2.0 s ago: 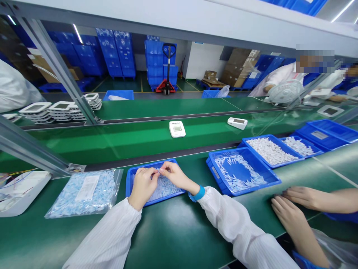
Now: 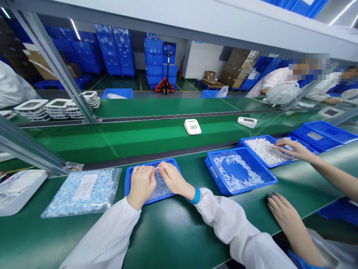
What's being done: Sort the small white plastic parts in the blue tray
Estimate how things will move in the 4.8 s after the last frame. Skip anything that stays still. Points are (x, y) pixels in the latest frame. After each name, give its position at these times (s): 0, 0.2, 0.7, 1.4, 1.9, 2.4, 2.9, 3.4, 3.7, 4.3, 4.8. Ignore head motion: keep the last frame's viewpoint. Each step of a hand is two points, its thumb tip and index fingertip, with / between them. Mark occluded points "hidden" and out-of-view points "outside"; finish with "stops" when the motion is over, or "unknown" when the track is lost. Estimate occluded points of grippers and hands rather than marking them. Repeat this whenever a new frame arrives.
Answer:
small white plastic part: (157, 167) (157, 169) (158, 171) (158, 170) (156, 168) (158, 171) (177, 152) hidden hidden hidden hidden
left hand: (153, 170)/(156, 174) (152, 172)/(156, 176) (153, 176)/(158, 180) (155, 172)/(158, 173) (154, 170)/(156, 174) (154, 173)/(158, 178) (154, 170)/(158, 164) (149, 173)/(154, 171) (149, 176)/(153, 174) (148, 174)/(148, 178) (151, 168)/(157, 166)
right hand: (159, 168)/(158, 174) (160, 171)/(159, 176) (161, 173)/(160, 179) (160, 167)/(163, 176) (159, 168)/(157, 171) (160, 169)/(161, 176) (181, 154)/(180, 158) unknown

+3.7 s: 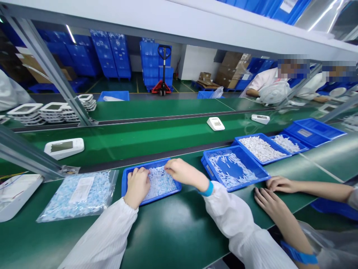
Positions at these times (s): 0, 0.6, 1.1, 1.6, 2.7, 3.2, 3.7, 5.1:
small white plastic part: hidden hidden (152, 167) (158, 167) (151, 177) (152, 167) stops
left hand: (146, 177)/(150, 174) (144, 174)/(145, 179) (147, 169)/(153, 166) (152, 170)/(153, 171) (148, 169)/(149, 167) (150, 169)/(153, 167) (151, 170)/(154, 172) (151, 169)/(153, 169)
right hand: (174, 168)/(173, 172) (163, 168)/(162, 170) (154, 166)/(151, 168) (156, 167)/(153, 167) (155, 180)/(153, 183) (155, 166)/(153, 166) (155, 165)/(160, 171) (154, 165)/(155, 171)

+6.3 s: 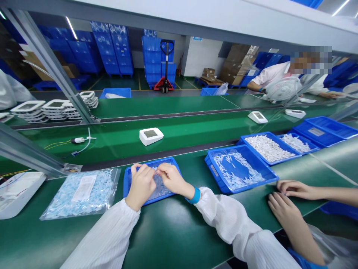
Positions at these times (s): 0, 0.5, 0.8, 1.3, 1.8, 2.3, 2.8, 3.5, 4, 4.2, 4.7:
small white plastic part: (156, 171) (156, 172) (157, 169) (155, 169) (163, 163) (226, 154) hidden hidden hidden hidden hidden
left hand: (150, 175)/(154, 178) (151, 176)/(155, 179) (152, 172)/(156, 175) (151, 169)/(154, 173) (151, 169)/(154, 170) (144, 179)/(148, 175) (141, 178)/(144, 175) (146, 170)/(150, 171) (143, 174)/(147, 172) (142, 176)/(146, 175) (148, 171)/(151, 170)
right hand: (159, 171)/(158, 177) (158, 172)/(158, 178) (157, 168)/(157, 174) (156, 168)/(155, 170) (167, 162)/(168, 167) (224, 154)/(232, 159) (169, 173)/(168, 174) (164, 169)/(160, 171) (155, 169)/(150, 171) stops

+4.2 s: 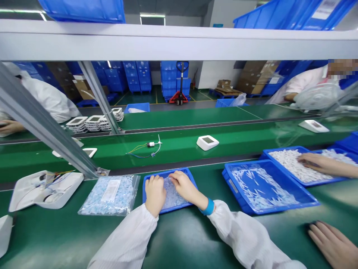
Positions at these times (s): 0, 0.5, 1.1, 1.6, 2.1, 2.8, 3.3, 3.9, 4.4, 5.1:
left hand: (160, 185)/(163, 184) (165, 180)/(168, 179) (166, 179)/(170, 171) (168, 180)/(172, 177) (168, 182)/(172, 182) (168, 178)/(171, 176) (169, 178)/(171, 179) (169, 179)/(171, 181) (169, 179)/(172, 181) (167, 181)/(173, 184)
right hand: (172, 179)/(167, 178) (173, 178)/(169, 178) (171, 179)/(167, 182) (173, 179)/(168, 182) (173, 181)/(170, 185) (172, 175)/(171, 174) (173, 174)/(176, 179) (173, 174)/(177, 180) (173, 176)/(176, 181) (174, 180)/(177, 187)

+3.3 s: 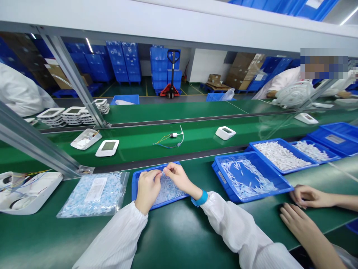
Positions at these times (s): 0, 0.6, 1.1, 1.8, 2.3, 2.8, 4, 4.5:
white display cover: (108, 147) (108, 147) (108, 147) (108, 147) (108, 147) (108, 147) (157, 140) (150, 130)
white housing base with wires: (86, 139) (86, 139) (86, 139) (86, 139) (86, 139) (86, 139) (86, 139) (151, 131)
left hand: (159, 173)/(162, 174) (160, 174)/(162, 176) (160, 174)/(163, 176) (158, 176)/(164, 179) (158, 178)/(164, 180) (162, 174)/(164, 173) (159, 148)/(150, 135) (153, 139)/(142, 125)
right hand: (163, 169)/(167, 174) (164, 170)/(168, 175) (164, 171)/(167, 176) (165, 175)/(168, 182) (162, 174)/(167, 179) (164, 169)/(166, 174) stops

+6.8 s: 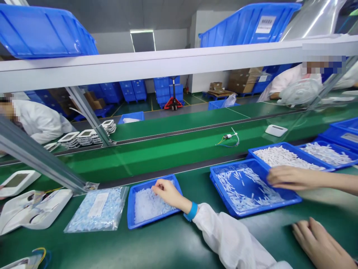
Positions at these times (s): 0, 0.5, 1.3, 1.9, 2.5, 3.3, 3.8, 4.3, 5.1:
small white plastic part: (153, 188) (153, 186) (155, 180) (155, 181) (155, 185) (156, 179) (155, 183) (156, 183) (182, 186)
right hand: (153, 187)/(155, 193) (152, 185)/(156, 189) (155, 177)/(159, 183) (156, 181)/(157, 186) (157, 184)/(158, 189) (157, 178)/(157, 183) (156, 182)/(156, 186) (158, 183)/(157, 187) (185, 189)/(182, 187)

